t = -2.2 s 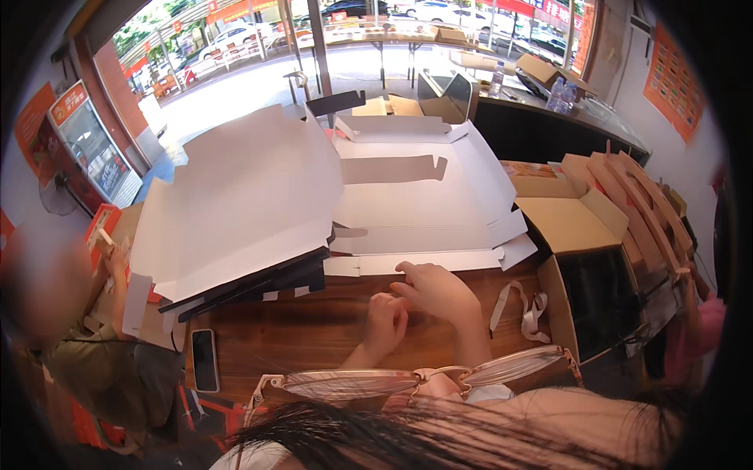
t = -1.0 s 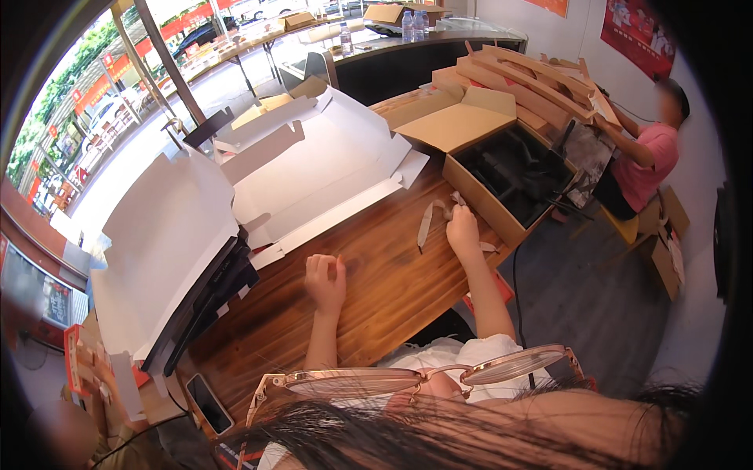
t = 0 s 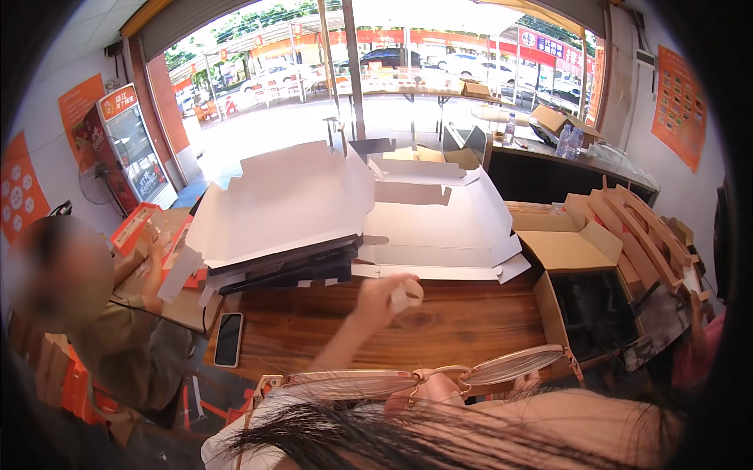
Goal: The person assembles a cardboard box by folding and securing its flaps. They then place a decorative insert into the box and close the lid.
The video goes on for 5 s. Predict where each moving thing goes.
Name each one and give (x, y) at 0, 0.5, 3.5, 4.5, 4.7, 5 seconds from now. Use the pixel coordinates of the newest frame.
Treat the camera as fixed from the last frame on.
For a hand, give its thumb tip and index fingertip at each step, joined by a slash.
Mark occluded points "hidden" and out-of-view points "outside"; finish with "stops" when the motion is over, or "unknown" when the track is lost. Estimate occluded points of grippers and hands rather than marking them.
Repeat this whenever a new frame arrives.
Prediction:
beige ribbon handles: (406, 295) (288, 220) (279, 223) stops
left hand: (402, 287)/(409, 275) (276, 218)/(262, 194) unknown
right hand: (518, 365)/(515, 363) (557, 376)/(552, 373) unknown

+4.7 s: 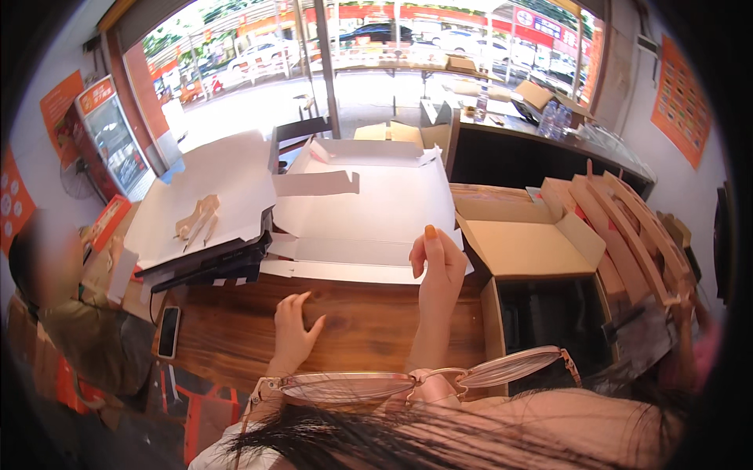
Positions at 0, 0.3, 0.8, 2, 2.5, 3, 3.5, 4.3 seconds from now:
white and red cardboard box blank: (365, 211) (365, 211) (368, 221) (367, 248) (366, 264) (363, 268) (363, 267) (352, 264)
left hand: (324, 319)/(312, 296) (366, 285)/(372, 252) (357, 296)/(368, 271) (361, 340)/(363, 319) (363, 368)/(366, 353) (358, 360)/(365, 353) (359, 360)/(368, 348) (257, 347)/(256, 337)
right hand: (439, 225)/(425, 262) (546, 257)/(517, 281) (488, 232)/(485, 241) (459, 349)/(465, 345) (458, 360)/(484, 355) (439, 363)/(447, 355) (432, 369)/(439, 362) (401, 360)/(409, 362)

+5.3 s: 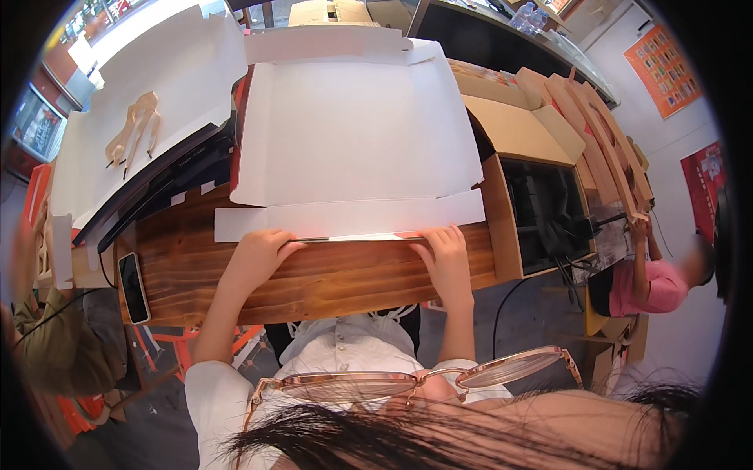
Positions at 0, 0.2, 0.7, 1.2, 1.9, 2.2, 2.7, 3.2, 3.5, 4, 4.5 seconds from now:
white and red cardboard box blank: (353, 139) (354, 139) (351, 139) (357, 157) (359, 173) (364, 175) (362, 176) (356, 163) (343, 162) (342, 168) (346, 169)
left hand: (299, 248)/(291, 243) (302, 240)/(289, 232) (308, 240)/(301, 215) (319, 280)/(302, 247) (305, 297)/(306, 263) (309, 297)/(309, 263) (308, 297)/(309, 262) (297, 273)/(296, 264) (305, 283)/(302, 266) (254, 281)/(259, 261) (269, 281)/(258, 275)
right hand: (418, 247)/(423, 234) (415, 228)/(419, 219) (407, 224)/(416, 209) (403, 257)/(419, 236) (444, 263)/(455, 250) (478, 262)/(499, 249) (465, 247)/(473, 240) (388, 263)/(405, 235) (347, 271)/(354, 259) (384, 267)/(393, 261) (404, 265)/(413, 257)

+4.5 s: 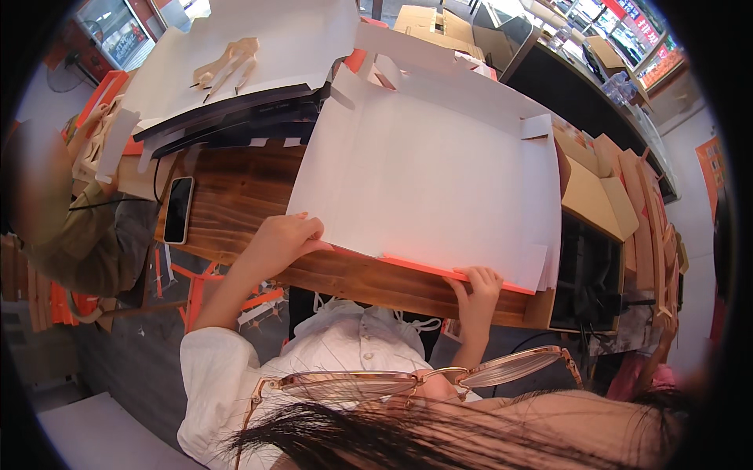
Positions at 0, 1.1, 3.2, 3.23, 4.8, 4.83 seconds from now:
white and red cardboard box blank: (429, 170) (437, 179) (427, 202) (428, 203) (426, 216) (426, 217)
left hand: (322, 247)/(313, 238) (375, 276)/(375, 239) (367, 308)/(352, 288) (367, 308)/(352, 289) (350, 314)/(337, 290) (351, 313)/(339, 289)
right hand: (450, 278)/(461, 273) (415, 280)/(427, 279) (512, 289)/(529, 280) (520, 291)/(540, 282) (549, 278)/(549, 270) (547, 270)/(548, 261)

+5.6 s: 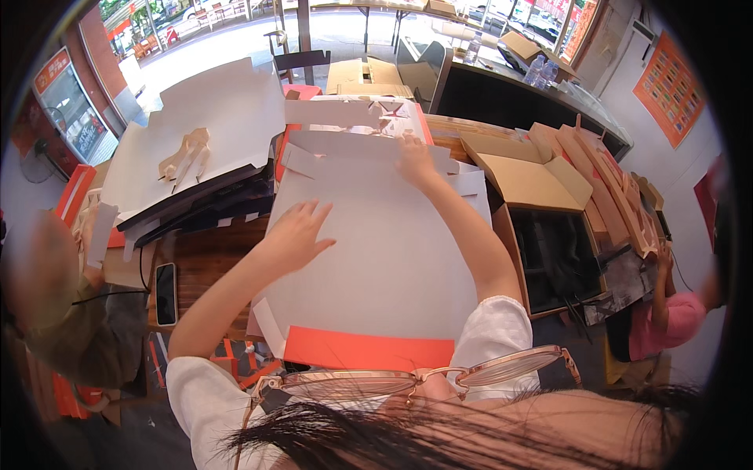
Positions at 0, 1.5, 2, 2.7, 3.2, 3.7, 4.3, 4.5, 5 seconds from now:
left hand: (327, 243)/(324, 205) (318, 138)/(318, 133) (347, 158)/(340, 141) (351, 162)/(346, 149) (352, 161)/(347, 151) (351, 162)/(347, 152) (351, 163)/(342, 149) (351, 163)/(338, 144) (351, 164)/(341, 139)
right hand: (398, 162)/(399, 138) (408, 187)/(395, 169) (401, 188)/(396, 169) (449, 188)/(457, 188) (464, 168)/(468, 175) (470, 169)/(473, 167) (428, 170)/(440, 152) (432, 167)/(449, 146) (430, 166)/(443, 153)

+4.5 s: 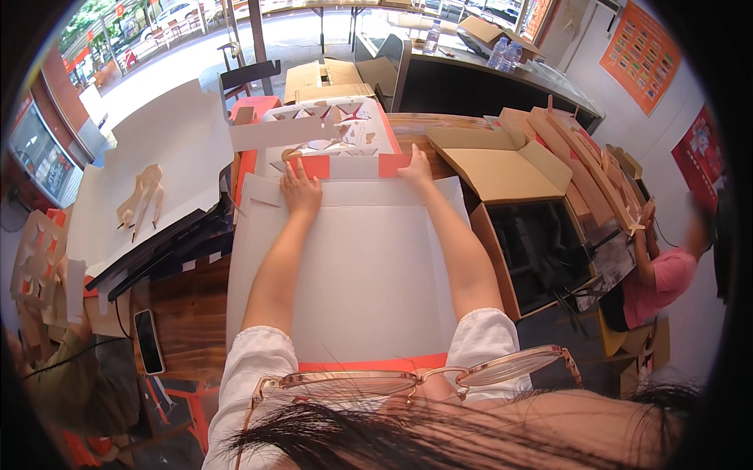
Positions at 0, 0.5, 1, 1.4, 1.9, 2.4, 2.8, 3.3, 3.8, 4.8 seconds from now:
white and red cardboard box blank: (365, 264) (360, 266) (359, 278) (355, 278) (357, 276) (355, 272) (355, 275) (349, 276) (355, 284) (367, 296)
left hand: (314, 178)/(297, 159) (314, 179)/(299, 154) (324, 191)/(321, 178) (323, 201)/(320, 188) (321, 208)/(321, 181) (325, 199)/(324, 180) (311, 197)/(313, 182) (265, 195)/(249, 202) (275, 186)/(265, 183) (318, 214)/(322, 203)
right hand: (400, 171)/(415, 145) (398, 170)/(410, 154) (405, 184)/(406, 179) (401, 192)/(402, 178) (400, 211)/(395, 181) (400, 193)/(397, 180) (403, 192)/(399, 190) (408, 196)/(404, 188) (408, 205)/(405, 195) (442, 193)/(441, 187)

